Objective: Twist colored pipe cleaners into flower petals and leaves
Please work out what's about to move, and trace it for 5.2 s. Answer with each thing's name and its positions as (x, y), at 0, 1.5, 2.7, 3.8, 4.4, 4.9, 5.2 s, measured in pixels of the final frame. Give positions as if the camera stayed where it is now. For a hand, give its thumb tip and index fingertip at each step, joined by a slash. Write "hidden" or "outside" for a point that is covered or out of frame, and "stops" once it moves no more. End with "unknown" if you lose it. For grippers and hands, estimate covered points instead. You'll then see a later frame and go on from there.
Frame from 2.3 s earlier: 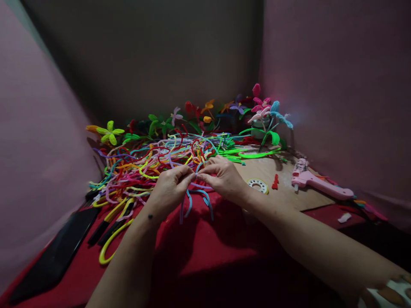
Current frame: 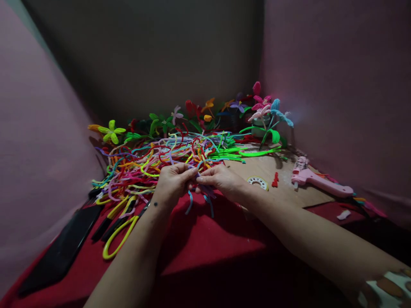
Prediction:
lavender pipe cleaner: (197, 175) (196, 176) (206, 165) (210, 166) (207, 165) stops
left hand: (200, 169)/(195, 176) (200, 165)/(191, 176) (207, 172)/(204, 178) (209, 179)/(212, 183) (204, 176)/(207, 177) (202, 178)/(203, 175) (205, 178)/(205, 166)
right hand: (195, 180)/(197, 189) (195, 184)/(196, 190) (205, 160)/(204, 166) (209, 161)/(213, 165) (204, 165)/(207, 170) (203, 168)/(205, 176) (204, 172)/(205, 178)

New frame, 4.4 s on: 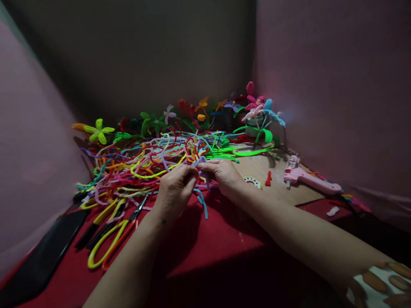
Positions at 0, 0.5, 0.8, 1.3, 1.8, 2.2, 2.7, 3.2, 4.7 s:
left hand: (197, 177)/(200, 178) (195, 179)/(197, 176) (198, 179)/(199, 166) (200, 174)/(194, 177) (202, 179)/(198, 178) (200, 182)/(198, 186) (202, 174)/(200, 175) (201, 172)/(200, 177) (199, 174)/(197, 181)
right hand: (197, 165)/(200, 170) (196, 168)/(199, 176) (197, 173)/(198, 178) (195, 167)/(199, 172) (199, 166)/(200, 169) stops

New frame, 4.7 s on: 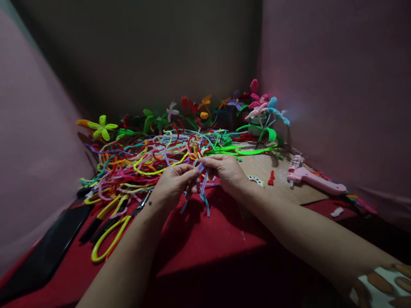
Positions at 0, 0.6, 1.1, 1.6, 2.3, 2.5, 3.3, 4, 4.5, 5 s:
lavender pipe cleaner: (201, 168) (192, 161) (195, 160) (194, 161) (201, 162) (202, 166) (203, 168) (203, 169) (202, 167) (204, 170)
left hand: (202, 171)/(200, 179) (194, 169)/(192, 170) (197, 171)/(194, 171) (195, 171)/(192, 171) (198, 170)/(199, 167) (202, 170)/(202, 170) (203, 173)/(203, 173) (205, 176)/(203, 182) (204, 175)/(200, 182) (206, 178)/(200, 185)
right hand: (202, 160)/(204, 166) (197, 164)/(200, 167) (199, 162)/(202, 166) (195, 170)/(198, 174) (202, 154)/(202, 161) (203, 155)/(202, 163) (202, 158)/(204, 167) (205, 159)/(208, 164) (205, 155)/(207, 163) (203, 158)/(209, 166)

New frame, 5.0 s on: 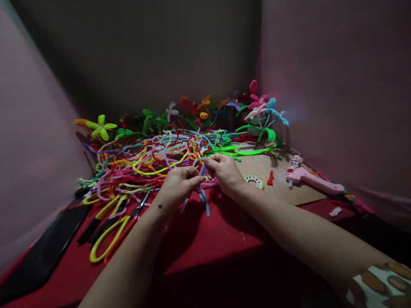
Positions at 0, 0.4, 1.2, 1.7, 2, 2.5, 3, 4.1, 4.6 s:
lavender pipe cleaner: (204, 170) (201, 170) (198, 169) (198, 171) (198, 171) (200, 170) (199, 171) (190, 164) (194, 168)
left hand: (206, 178)/(200, 185) (204, 178)/(197, 185) (200, 179)/(193, 185) (203, 176)/(196, 185) (203, 177)/(198, 184) (205, 174)/(199, 182) (203, 175)/(200, 181) (196, 169)/(195, 166) (197, 168)/(198, 170)
right hand: (203, 158)/(208, 166) (202, 161)/(207, 166) (201, 159)/(201, 160) (199, 163)/(201, 169) (200, 163)/(201, 169) (199, 163)/(201, 167) (198, 164)/(201, 167) (192, 175)/(195, 179) (191, 176)/(200, 183)

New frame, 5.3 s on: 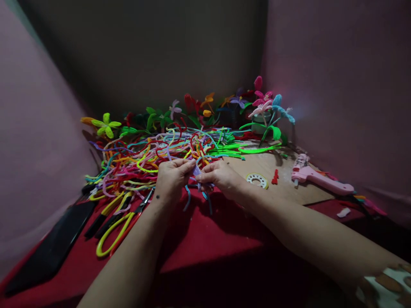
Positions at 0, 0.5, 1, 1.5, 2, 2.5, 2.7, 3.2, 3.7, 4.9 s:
lavender pipe cleaner: (196, 171) (196, 169) (197, 172) (197, 170) (206, 156) (207, 157) (209, 154) (212, 152) (211, 153) (206, 158)
left hand: (197, 162)/(197, 167) (194, 156)/(190, 172) (197, 161)/(197, 167) (201, 161)/(198, 166) (208, 170)/(203, 173) (204, 168)/(203, 171) (197, 163)/(197, 167) (212, 167)/(211, 173) (213, 171)/(211, 176) (199, 163)/(197, 166)
right hand: (196, 179)/(201, 184) (197, 179)/(203, 185) (195, 179)/(203, 184) (196, 177)/(202, 183) (202, 163)/(203, 165) (203, 163)/(211, 171) (205, 161)/(210, 165) (207, 156)/(210, 160) (207, 159)/(208, 164) (204, 165)/(206, 166)

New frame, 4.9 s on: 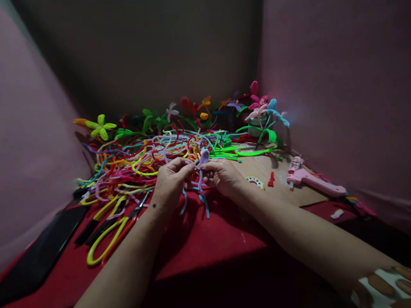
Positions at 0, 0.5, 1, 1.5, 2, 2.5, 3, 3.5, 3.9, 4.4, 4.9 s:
left hand: (196, 166)/(194, 169) (200, 168)/(198, 171) (202, 171)/(197, 175) (199, 171)/(194, 177) (203, 170)/(196, 180) (198, 170)/(193, 179) (203, 170)/(199, 179) (200, 169)/(199, 174) (201, 169)/(199, 173) (202, 172)/(197, 174) (200, 173)/(202, 175)
right hand: (201, 168)/(203, 169) (198, 170)/(200, 169) (199, 171)/(202, 173) (206, 156)/(201, 164) (201, 160)/(199, 167) (202, 155)/(199, 162) (201, 159)/(199, 168) (200, 162)/(201, 169) (200, 168)/(201, 171) stops

